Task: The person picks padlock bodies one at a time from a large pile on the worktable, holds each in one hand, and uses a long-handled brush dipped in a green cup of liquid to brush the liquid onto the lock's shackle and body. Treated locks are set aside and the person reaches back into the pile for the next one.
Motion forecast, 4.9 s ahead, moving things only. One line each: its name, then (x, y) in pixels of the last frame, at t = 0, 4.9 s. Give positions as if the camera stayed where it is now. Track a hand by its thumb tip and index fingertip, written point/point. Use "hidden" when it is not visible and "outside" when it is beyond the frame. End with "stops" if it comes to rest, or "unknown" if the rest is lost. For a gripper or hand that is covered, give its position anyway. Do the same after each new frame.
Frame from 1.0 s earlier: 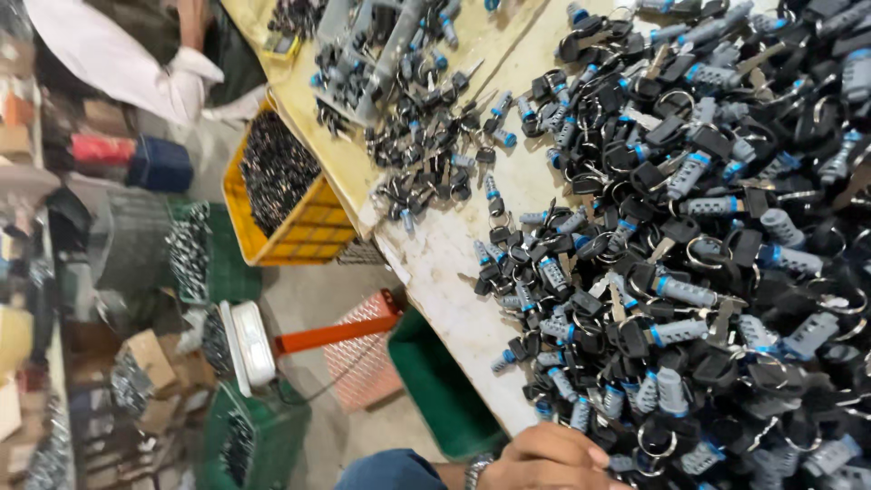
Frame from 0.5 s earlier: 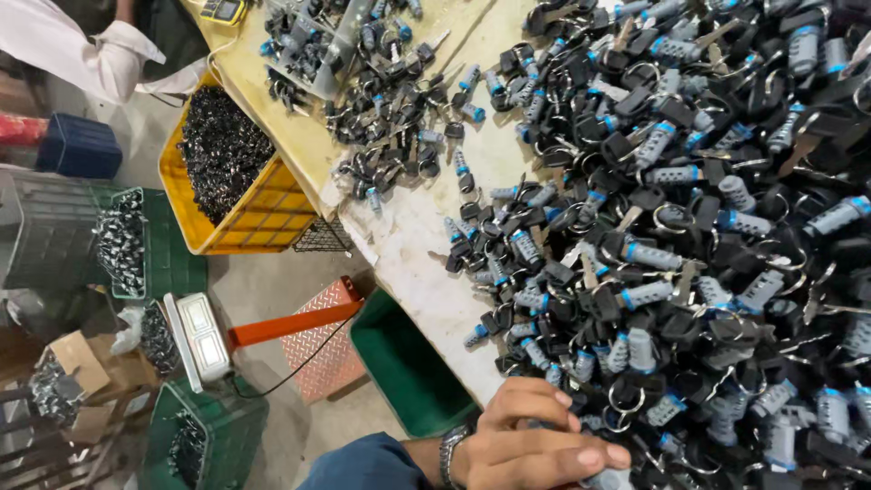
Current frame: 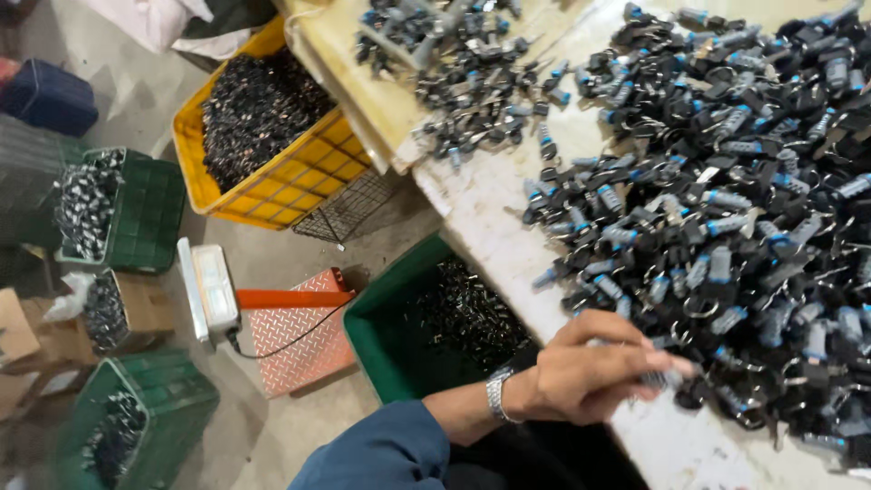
right hand: (684, 443)/(696, 441) (711, 474)/(715, 485)

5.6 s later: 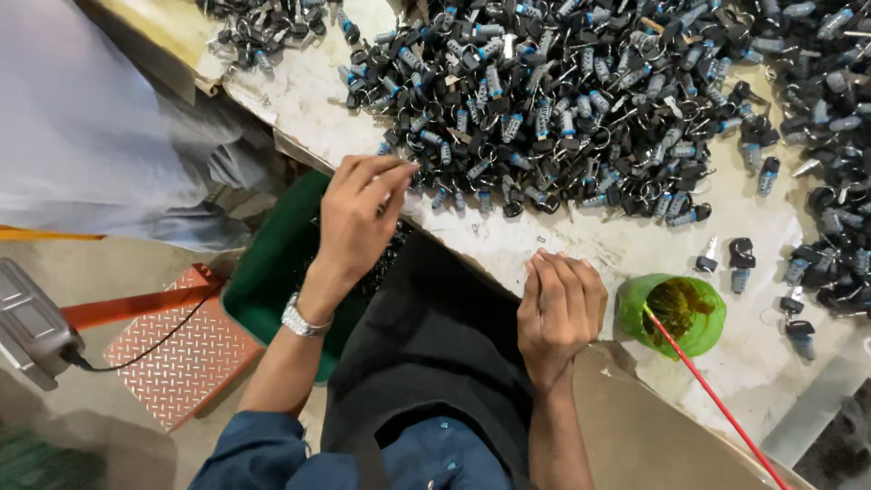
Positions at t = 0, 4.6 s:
left hand: (403, 176)/(411, 156) (245, 68)/(255, 49)
right hand: (532, 262)/(536, 259) (559, 285)/(565, 277)

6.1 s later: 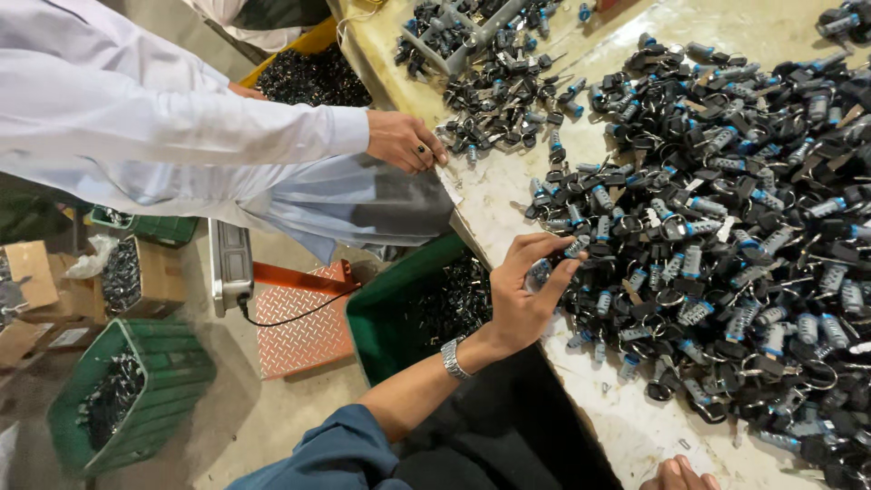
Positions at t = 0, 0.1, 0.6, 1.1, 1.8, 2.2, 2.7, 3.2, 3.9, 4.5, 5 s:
grey and blue lock cylinder with keys: (576, 248) (576, 248) (575, 248) (574, 241) (554, 245) (601, 479) outside outside outside outside hidden
left hand: (571, 262)/(567, 239) (573, 263)/(568, 241) (574, 262)/(569, 239) (570, 253)/(563, 236) (561, 266)/(554, 235) outside/(601, 464) outside outside outside outside (571, 406)/(604, 414)
right hand: (652, 449)/(656, 443) (659, 444)/(664, 433) (666, 466)/(674, 461) (654, 426)/(663, 419) (673, 464)/(678, 456) outside outside outside outside outside outside

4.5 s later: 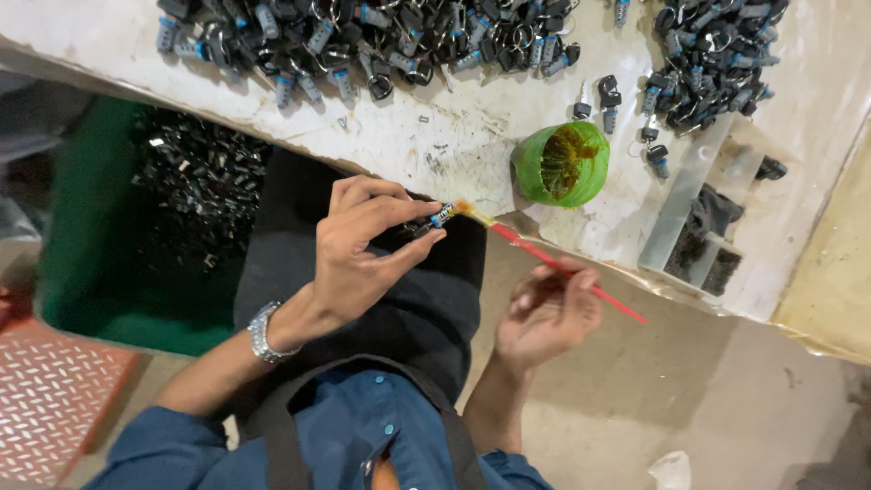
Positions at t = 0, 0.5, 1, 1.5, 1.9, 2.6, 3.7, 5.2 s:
red long-handled brush: (551, 261) (607, 229) (607, 229) (607, 229) (607, 229) (607, 229) (528, 259) (621, 243)
grey and blue lock cylinder with keys: hidden hidden (306, 49) (341, 145) (408, 232) (425, 219) (420, 218) hidden
left hand: (435, 235)/(430, 205) (310, 162)/(335, 140) (330, 52)/(301, 37) (337, 160)/(346, 126) (406, 258)/(402, 224) (408, 260)/(409, 233) (415, 236)/(407, 205) (229, 101)/(239, 72)
right hand: (599, 280)/(570, 271) (593, 240)/(595, 227) (398, 189)/(419, 152) (409, 223)/(412, 211) (430, 225)/(432, 216) (457, 209)/(448, 201) (584, 279)/(552, 266) (396, 215)/(424, 162)

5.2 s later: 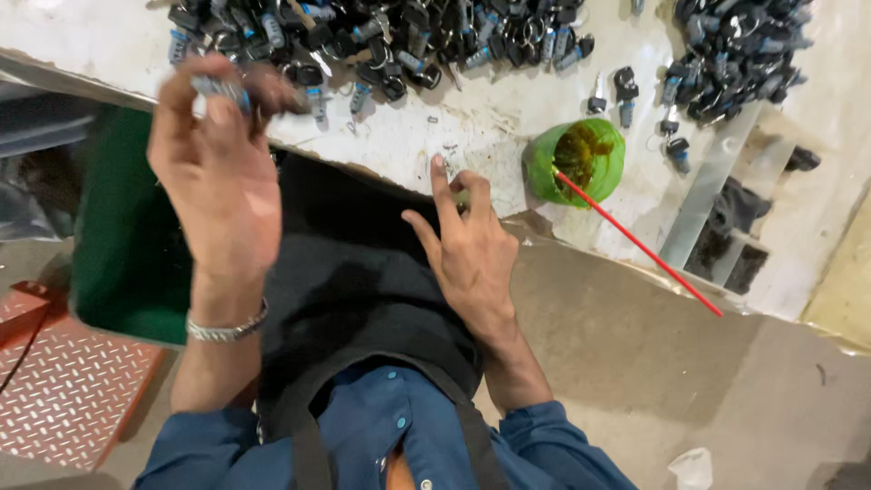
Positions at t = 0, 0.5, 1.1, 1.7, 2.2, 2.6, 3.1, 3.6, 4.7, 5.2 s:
grey and blue lock cylinder with keys: (225, 93) (395, 202) (389, 204) (389, 212) (409, 197) (357, 182) (349, 202) (312, 171) (287, 179) (274, 190)
left hand: (243, 115)/(252, 86) (397, 221)/(394, 183) (387, 217)/(387, 187) (387, 223)/(392, 200) (404, 212)/(419, 184) (356, 202)/(357, 165) (343, 209)/(344, 181) (309, 170)/(307, 146) (283, 181)/(280, 162) (270, 196)/(265, 173)
right hand: (408, 217)/(436, 164) (456, 188)/(459, 178) (455, 199)/(457, 181) (429, 220)/(447, 180) (472, 207)/(473, 198) (455, 229)/(451, 218) (406, 229)/(377, 191) (399, 236)/(361, 211) (435, 222)/(419, 188) (435, 222)/(419, 196)

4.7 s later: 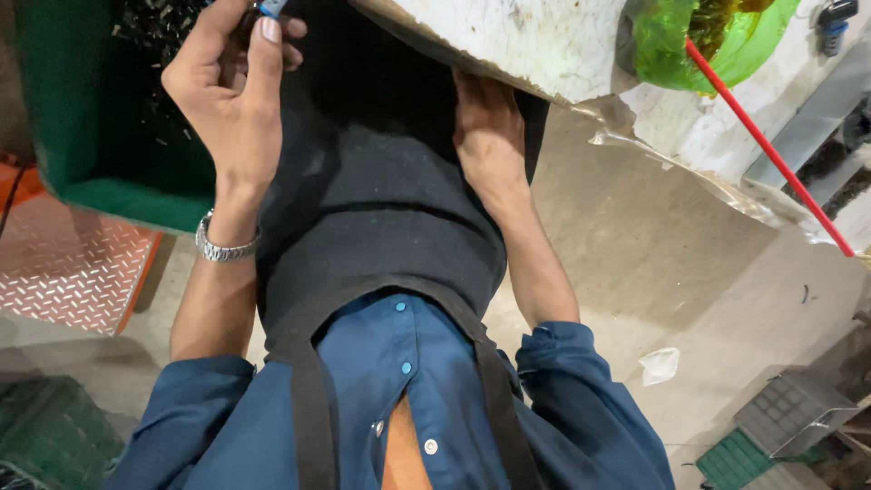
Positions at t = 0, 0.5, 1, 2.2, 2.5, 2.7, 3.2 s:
grey and blue lock cylinder with keys: (272, 7) (254, 24) (253, 26) (257, 21) (265, 28) (266, 14) (194, 26)
left hand: (267, 10)/outside (248, 33)/outside (253, 31)/(253, 9) (254, 40)/(247, 8) (262, 51)/(250, 12) (262, 36)/outside (196, 50)/(181, 5)
right hand: (470, 97)/(454, 44) (470, 97)/(453, 57) (500, 115)/(491, 47) (490, 116)/(450, 70) (468, 136)/(434, 82) (460, 106)/(431, 81) (452, 138)/(444, 114)

